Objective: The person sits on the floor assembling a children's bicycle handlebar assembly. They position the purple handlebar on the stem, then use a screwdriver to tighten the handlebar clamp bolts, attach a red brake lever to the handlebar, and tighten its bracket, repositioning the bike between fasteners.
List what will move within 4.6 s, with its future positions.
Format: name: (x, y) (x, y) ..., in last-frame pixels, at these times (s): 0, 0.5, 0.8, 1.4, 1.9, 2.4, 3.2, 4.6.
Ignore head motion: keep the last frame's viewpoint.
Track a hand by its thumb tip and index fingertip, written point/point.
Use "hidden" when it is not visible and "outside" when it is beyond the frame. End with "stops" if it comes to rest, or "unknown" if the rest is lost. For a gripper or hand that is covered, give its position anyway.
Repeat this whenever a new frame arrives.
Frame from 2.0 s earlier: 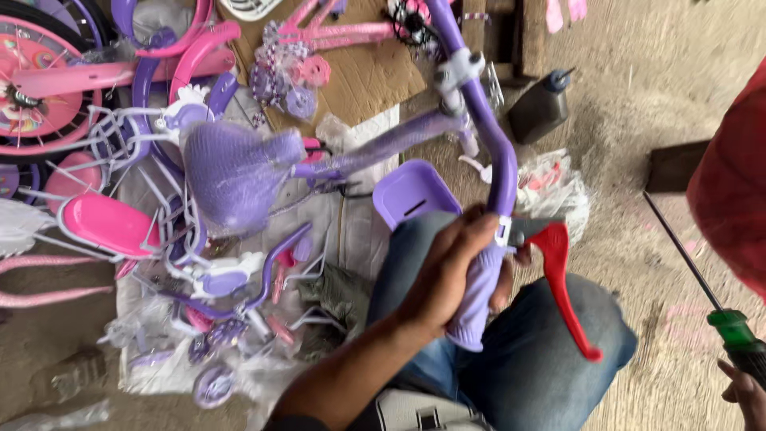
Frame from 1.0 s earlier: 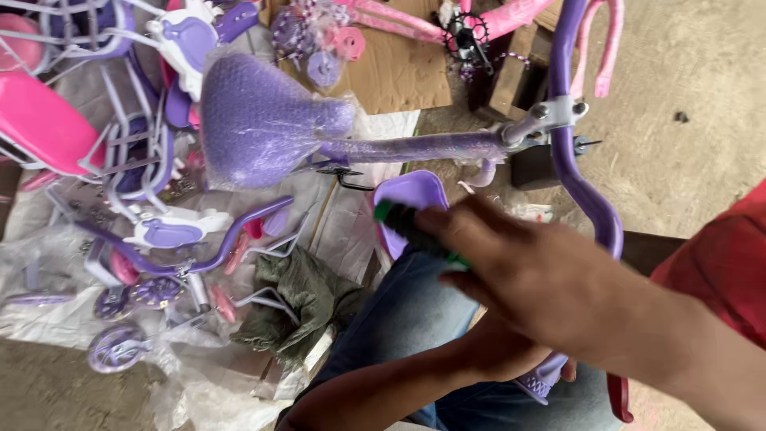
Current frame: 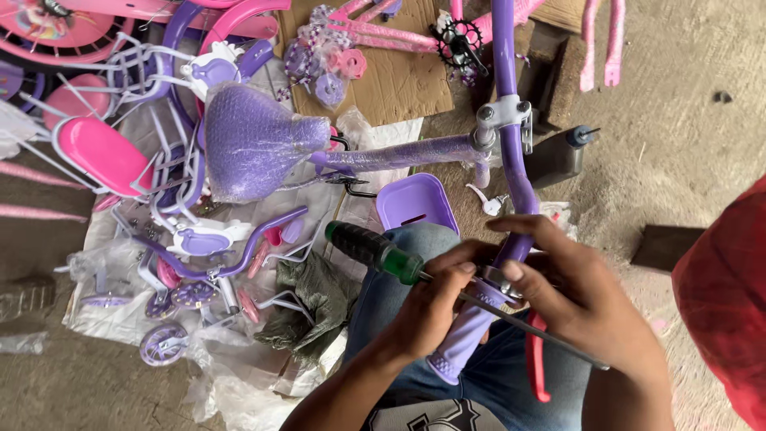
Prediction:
green and black screwdriver: (409, 269) (399, 243) (333, 281) (365, 334) (338, 333) (379, 265) (332, 262) (313, 258)
purple bicycle handlebar on frame: (511, 150) (505, 148) (500, 149) (500, 145) (506, 154) (502, 160) (510, 163) (510, 167)
red brake lever: (535, 341) (513, 335) (507, 336) (515, 340) (524, 356) (525, 357) (534, 371) (536, 371)
left hand: (465, 265)/(498, 263) (437, 248)/(453, 253) (360, 267)/(375, 281) (399, 343)/(398, 374) (331, 306)/(335, 321) (352, 247)/(356, 239) (276, 253)/(306, 232) (244, 246)/(285, 229)
right hand: (513, 272)/(505, 233) (478, 285)/(482, 263) (482, 286)/(485, 263) (508, 280)/(509, 257) (509, 297)/(510, 270) (509, 298)/(496, 269) (522, 314)/(513, 285) (526, 311)/(520, 288)

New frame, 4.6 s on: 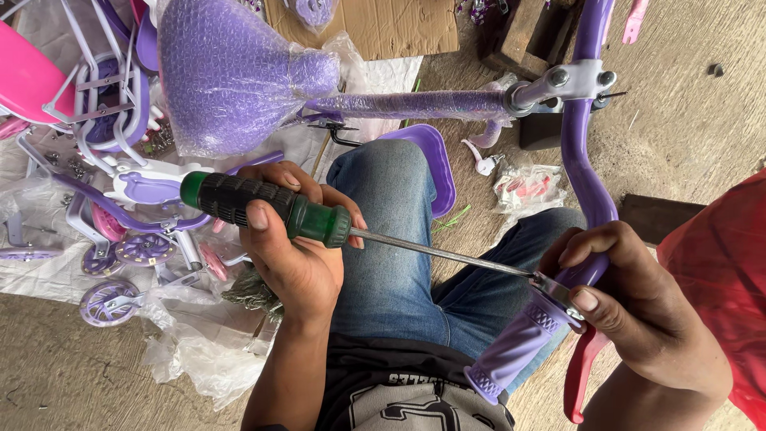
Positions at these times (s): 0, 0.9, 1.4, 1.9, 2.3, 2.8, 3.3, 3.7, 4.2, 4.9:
green and black screwdriver: (335, 226) (346, 198) (342, 211) (331, 190) (314, 192) (328, 210) (345, 215) (341, 225) (330, 194) hidden
purple bicycle handlebar on frame: (576, 127) (577, 128) (577, 128) (581, 128) (584, 133) (570, 146) (572, 149) (576, 145) (613, 121) (629, 119)
red brake lever: (585, 357) (580, 362) (581, 357) (578, 356) (564, 358) (551, 367) (560, 375) (566, 376) (599, 340) (486, 255)
left hand: (251, 210)/(294, 187) (273, 171)/(281, 132) (239, 174)/(257, 133) (229, 170)/(238, 130) (195, 149)/(213, 127) (216, 166)/(210, 123) (235, 190)/(228, 137) (224, 198)/(226, 143) (207, 162)/(226, 112) (486, 236)/(483, 179)
right hand: (576, 293)/(568, 267) (569, 301)/(559, 271) (566, 295)/(558, 266) (551, 288)/(531, 239) (533, 287)/(513, 235) (525, 304)/(512, 260) (539, 317)/(522, 279) (544, 313)/(530, 273) (624, 257)/(535, 216) (554, 243)/(531, 187)

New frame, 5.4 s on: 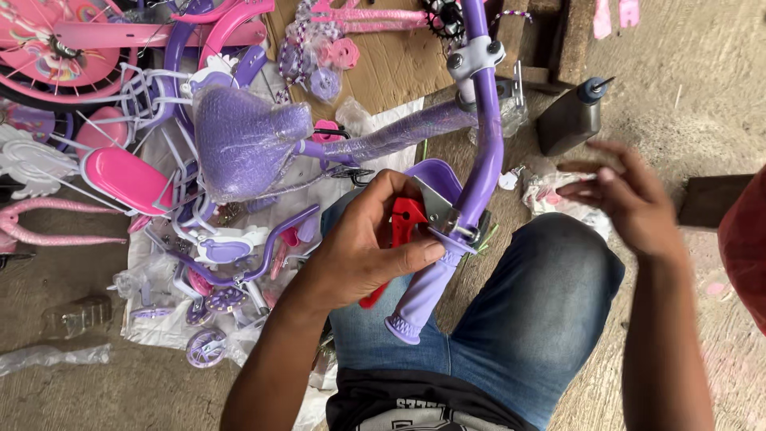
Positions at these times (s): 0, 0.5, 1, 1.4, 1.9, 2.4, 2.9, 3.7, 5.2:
green and black screwdriver: hidden hidden hidden (635, 332) (634, 323) (645, 330) (649, 330) (645, 330) (672, 329)
purple bicycle handlebar on frame: (486, 93) (491, 85) (485, 78) (478, 78) (471, 84) (471, 87) (473, 88) (470, 88) (467, 91)
red brake lever: (402, 227) (403, 234) (394, 211) (394, 210) (403, 206) (409, 205) (413, 204) (413, 204) (419, 205)
left hand: (436, 253)/(431, 202) (434, 254)/(446, 195) (419, 216)/(449, 185) (431, 198)/(458, 194) (443, 203)/(466, 202) (449, 213)/(455, 200) (453, 209)/(441, 206) (457, 215)/(453, 203) (463, 214)/(459, 202)
right hand: (587, 179)/(576, 151) (475, 269)/(481, 253) (580, 286)/(581, 270) (640, 354)/(649, 311) (646, 346)/(659, 307) (656, 355)/(668, 314) (654, 353)/(675, 309) (660, 374)/(720, 335) (710, 355)/(710, 333)

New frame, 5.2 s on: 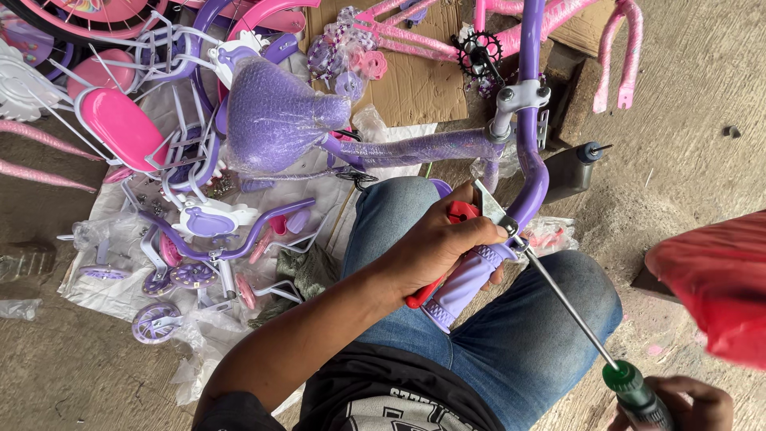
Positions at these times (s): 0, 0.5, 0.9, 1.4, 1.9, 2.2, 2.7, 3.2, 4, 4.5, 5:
green and black screwdriver: (621, 377) (617, 374) (625, 369) (621, 364) (617, 369) (628, 366) (604, 373) (611, 381) (620, 381) stops
purple bicycle handlebar on frame: (527, 129) (526, 128) (527, 129) (527, 129) (529, 129) (530, 128) (530, 130) (530, 135) (529, 142) (527, 149) (527, 151)
red brake lever: (458, 217) (460, 214) (457, 220) (455, 218) (454, 218) (455, 219) (455, 219) (455, 227) (453, 235) (451, 243) (452, 244)
left hand: (500, 232)/(493, 222) (502, 232)/(494, 220) (499, 236)/(491, 226) (496, 235)/(489, 224) (497, 233)/(486, 227) (498, 234)/(491, 228) (502, 235)/(482, 228) (502, 243)/(487, 233) (500, 253)/(493, 237) (497, 261)/(493, 243) (496, 265)/(492, 245)
right hand: (650, 404)/(651, 386) (638, 399)/(652, 380) (644, 406)/(650, 367) (624, 400)/(638, 363) (608, 396)/(641, 382) (631, 394)/(675, 375) (623, 397)/(629, 380) (650, 412)/(650, 377) (635, 415)/(657, 388) (636, 420)/(650, 392) (640, 418)/(659, 393)

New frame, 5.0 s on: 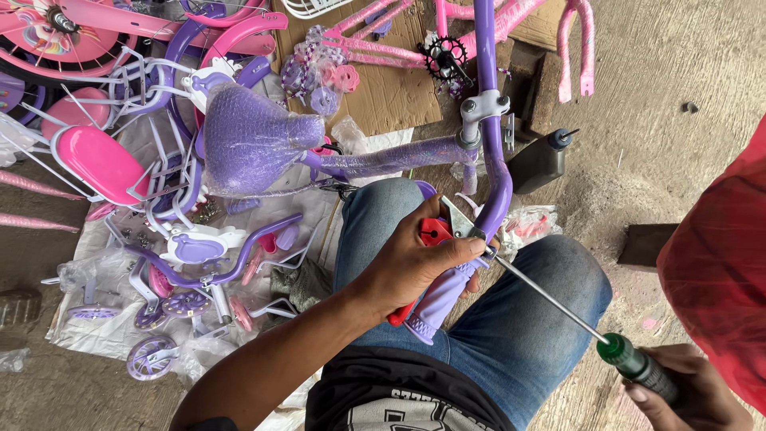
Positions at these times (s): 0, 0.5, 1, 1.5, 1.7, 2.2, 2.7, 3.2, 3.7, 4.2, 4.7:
green and black screwdriver: (615, 350) (603, 351) (681, 242) (475, 133) (482, 127) (496, 120) (601, 362) (602, 366) (602, 374) (626, 364) (627, 375)
red brake lever: (433, 233) (432, 245) (427, 243) (429, 245) (429, 247) (427, 244) (417, 249) (415, 256) (422, 231) (425, 227) (424, 222)
left hand: (477, 247)/(472, 231) (474, 259)/(468, 243) (476, 271)/(475, 258) (474, 268)/(469, 263) (473, 269)/(473, 260) (463, 249)/(468, 261) (447, 211)/(474, 238) (451, 224)/(475, 240) (461, 234)/(473, 250) (462, 234)/(460, 251) (458, 221)/(468, 243)
right hand: (637, 384)/(652, 359) (633, 384)/(627, 352) (689, 287)/(661, 251) (505, 150)/(493, 139) (514, 144)/(495, 135) (524, 153)/(507, 138) (637, 370)/(627, 340) (636, 381)/(627, 349) (639, 400)/(619, 363) (634, 392)/(639, 357) (631, 388)/(649, 352)

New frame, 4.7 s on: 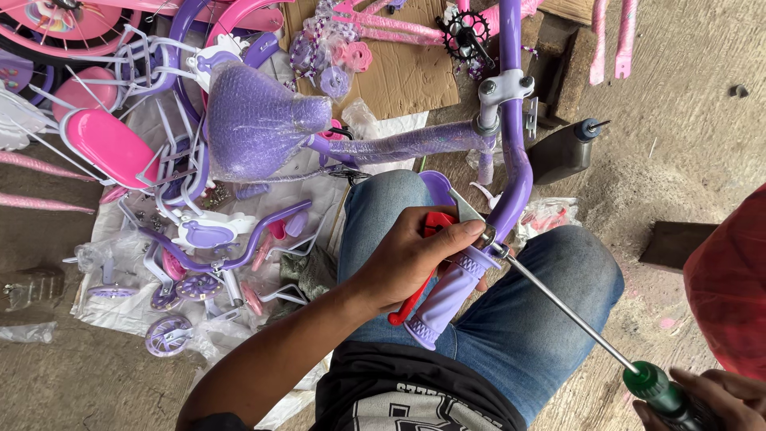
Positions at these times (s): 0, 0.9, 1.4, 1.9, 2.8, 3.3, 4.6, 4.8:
green and black screwdriver: (644, 380) (645, 368) (642, 362) (648, 364) (542, 158) (592, 140) (423, 183) (341, 222)
purple bicycle handlebar on frame: (512, 121) (512, 124) (512, 122) (514, 121) (518, 123) (511, 130) (515, 216) (506, 206)
red brake lever: (436, 227) (440, 230) (443, 224) (441, 224) (512, 289) (498, 295) (512, 408) (512, 413)
left hand: (473, 228)/(483, 250) (480, 233)/(491, 250) (484, 241)/(476, 251) (486, 236)/(475, 251) (513, 283)/(500, 197) (496, 278)/(507, 251) (482, 428)/(553, 374) outside/(545, 384)
right hand: (647, 393)/(671, 359) (649, 374)/(669, 344) (635, 374)/(673, 352) (647, 377)/(679, 347) (522, 189)/(539, 155) (587, 188)/(629, 147) (403, 120)/(386, 129) (284, 165)/(288, 171)

